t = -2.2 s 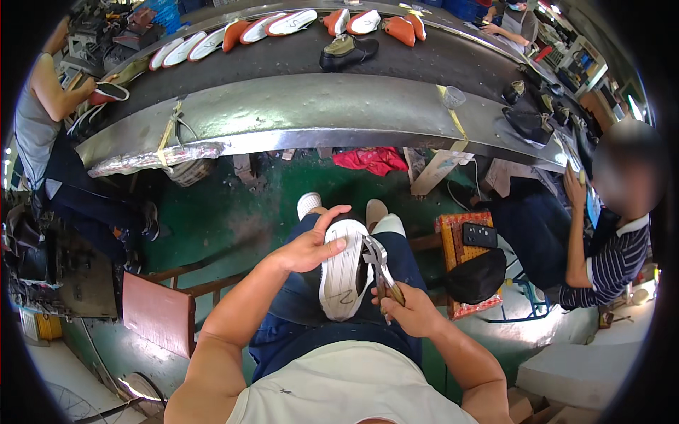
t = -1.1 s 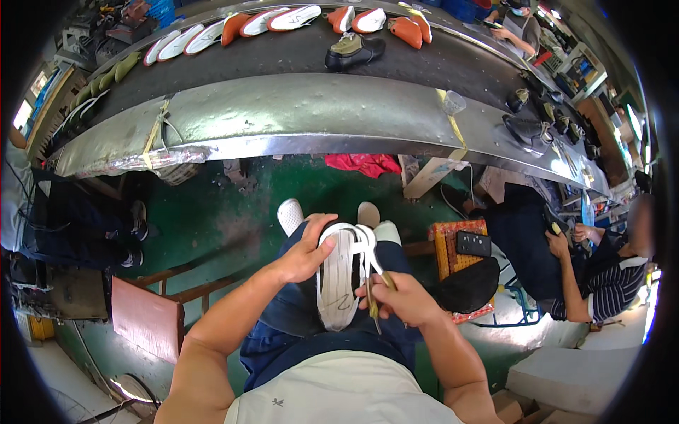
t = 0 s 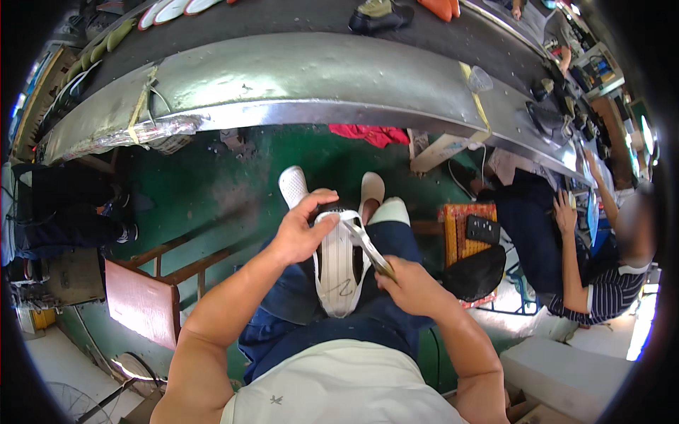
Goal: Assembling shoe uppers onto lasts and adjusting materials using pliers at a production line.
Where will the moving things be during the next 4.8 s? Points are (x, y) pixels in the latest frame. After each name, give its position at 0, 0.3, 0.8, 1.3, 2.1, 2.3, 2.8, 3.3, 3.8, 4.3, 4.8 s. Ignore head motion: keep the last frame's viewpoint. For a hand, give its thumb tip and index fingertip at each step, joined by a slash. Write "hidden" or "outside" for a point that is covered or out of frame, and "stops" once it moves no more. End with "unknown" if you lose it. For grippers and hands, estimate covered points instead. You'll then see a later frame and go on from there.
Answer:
black shoe on a last: (339, 263) (342, 260) (353, 254) (379, 267) (376, 263) (377, 264) (368, 255) (369, 250) (365, 257) (374, 257) (389, 247)
metal lasting pliers: (368, 250) (365, 227) (394, 183) (414, 201) (393, 286) (392, 281) (389, 251) (403, 244) (390, 246) (388, 274) (429, 270)
left hand: (334, 221)/(336, 200) (335, 230)/(343, 201) (343, 263)/(328, 227) (329, 210)/(316, 188) (359, 289)/(356, 245) (362, 265)/(365, 250) (347, 248)/(348, 237) (363, 258)/(366, 231) (353, 269)/(336, 249) (359, 299)/(347, 248) (407, 229)/(389, 194)
right hand: (383, 279)/(385, 270) (375, 249)/(377, 254) (382, 201)/(385, 210) (406, 223)/(402, 220) (402, 301)/(405, 281) (401, 295)/(407, 282) (398, 271)/(402, 254) (404, 262)/(406, 261) (396, 262)/(397, 266) (391, 287)/(393, 293) (420, 289)/(417, 284)

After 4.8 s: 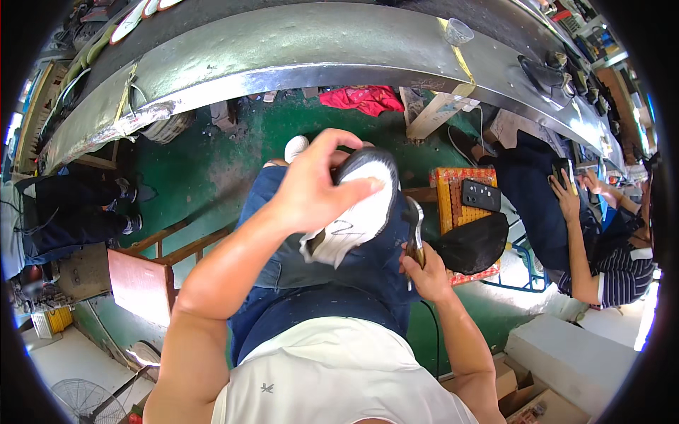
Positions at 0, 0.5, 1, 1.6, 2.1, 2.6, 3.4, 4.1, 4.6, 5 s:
black shoe on a last: (355, 207) (353, 229) (356, 229) (350, 227) (349, 232) (350, 234) (350, 232) (352, 233) stops
metal lasting pliers: (415, 235) (380, 246) (382, 238) (372, 240) (374, 254) (380, 209) (364, 257) (351, 267) (351, 291) (375, 260)
left hand: (373, 186)/(353, 150) (347, 219)/(337, 220) (349, 220)/(340, 227) (353, 201)/(354, 197) (365, 207)/(360, 203) (374, 215)/(357, 206) (371, 214)/(360, 204) (364, 233)/(354, 201) (355, 251)/(341, 207) (345, 265)/(330, 221)
right hand: (405, 257)/(403, 251) (384, 265)/(383, 265) (382, 257)/(381, 257) (373, 243)/(380, 245) (386, 251)/(373, 259) (393, 210)/(397, 229) (380, 265)/(387, 254) (372, 281)/(380, 274) (380, 303)/(385, 300) (386, 281)/(392, 279)

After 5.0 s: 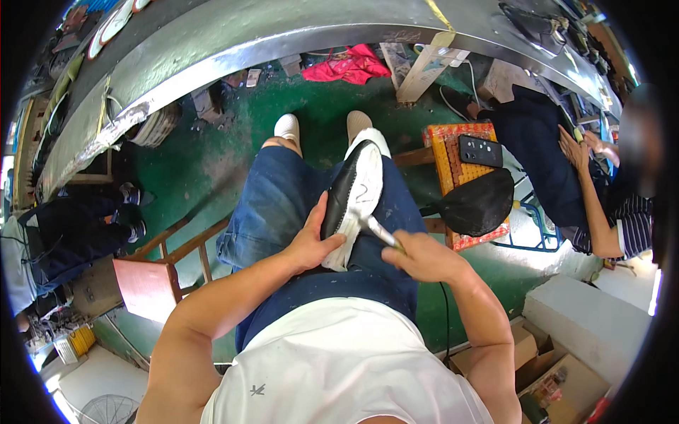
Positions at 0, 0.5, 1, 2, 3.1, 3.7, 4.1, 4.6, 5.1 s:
black shoe on a last: (352, 205) (319, 152) (296, 61) (292, 44) outside stops
metal lasting pliers: (381, 232) (408, 217) (374, 245) (363, 233) (363, 233) (363, 233) (363, 233) (363, 233) (364, 241)
orange shoe on a last: hidden outside outside outside outside outside outside outside (188, 25)
orange shoe on a last: hidden outside outside outside outside outside outside (173, 36) (170, 52)
left hand: (343, 239)/(323, 196) (285, 185)/(311, 158) (260, 61)/(323, 53) (256, 53)/(308, 49) outside outside (177, 6)/(177, 16) (204, 63)/(187, 26) (254, 7)/outside
right hand: (386, 252)/(393, 250) (403, 226)/(400, 236) (375, 245)/(383, 221) (384, 61)/(390, 33) (471, 35)/(480, 25) (467, 30)/(477, 24) (466, 25)/(476, 26) (386, 211)/(395, 195) (376, 263)/(387, 240)

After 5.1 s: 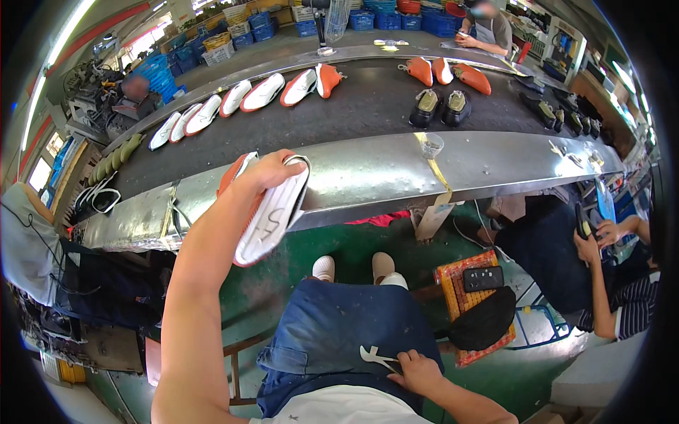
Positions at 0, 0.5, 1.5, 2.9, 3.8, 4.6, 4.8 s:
metal lasting pliers: (384, 361) (405, 334) (372, 314) (362, 261) (392, 305) (397, 344) (400, 346)
orange shoe on a last: (272, 212) (327, 332) (324, 327) (336, 328) (342, 326) (376, 328) (375, 322)
left hand: (301, 172)/(293, 160) (328, 304)/(324, 282) (319, 300)/(319, 283) (332, 297)/(331, 275) (334, 331)/(328, 310) (362, 334)/(359, 318) (353, 321)/(355, 315)
right hand: (391, 376)/(401, 358) (387, 362)/(384, 354) (353, 330)/(363, 321) (333, 297)/(351, 281) (361, 320)/(370, 320) (401, 358)/(402, 341) (395, 360)/(400, 348)

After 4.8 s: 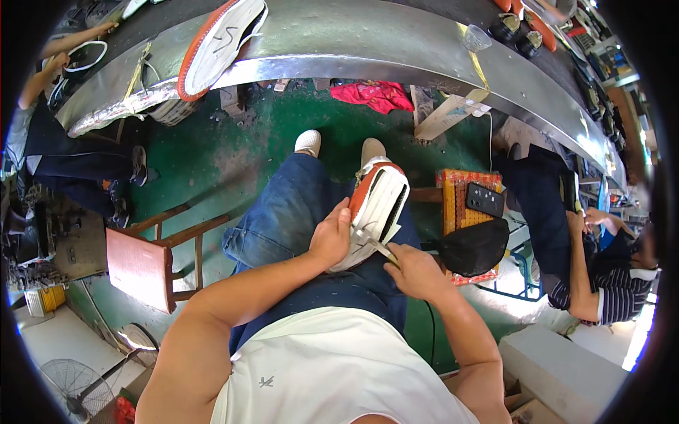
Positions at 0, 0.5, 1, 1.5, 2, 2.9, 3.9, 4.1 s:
metal lasting pliers: (380, 248) (394, 233) (388, 228) (416, 249) (383, 236) (378, 215) (377, 222) (397, 218)
orange shoe on a last: (370, 215) (371, 212) (369, 214) (377, 195) (361, 219) (357, 215) stops
left hand: (342, 209)/(344, 201) (359, 229)/(371, 204) (348, 250)/(341, 209) (374, 198)/(377, 142) (343, 231)/(343, 227) (348, 211)/(341, 186) (350, 214)/(360, 187) (353, 213)/(364, 191)
right hand: (386, 266)/(392, 253) (401, 255)/(410, 253) (390, 236)/(397, 237) (408, 264)/(405, 261) (394, 264)/(395, 239) (392, 245)/(386, 230) (371, 233)/(372, 243) (395, 229)/(391, 241)

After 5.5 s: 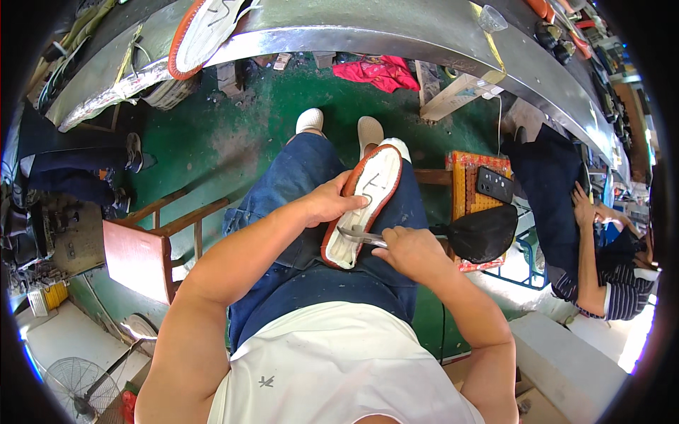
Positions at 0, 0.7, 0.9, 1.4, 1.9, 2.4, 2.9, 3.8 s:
metal lasting pliers: (366, 238) (389, 223) (403, 230) (373, 244) stops
orange shoe on a last: (362, 207) (374, 204) (361, 200) (360, 68) (366, 62) (390, 49) (382, 39) (355, 184)
left hand: (369, 202)/(362, 175) (363, 235)/(349, 193) (352, 220)/(351, 184) (315, 50)/(381, 60) (323, 53)/(390, 59) (372, 9)/outside outside/(410, 19) (328, 156)/(353, 156)
right hand: (379, 255)/(393, 243) (394, 242)/(397, 248) (400, 243)/(398, 254) (401, 224)/(412, 199) (377, 143)/(394, 114) (362, 112)/(412, 32) (363, 72)/(426, 27) (375, 164)/(347, 166)

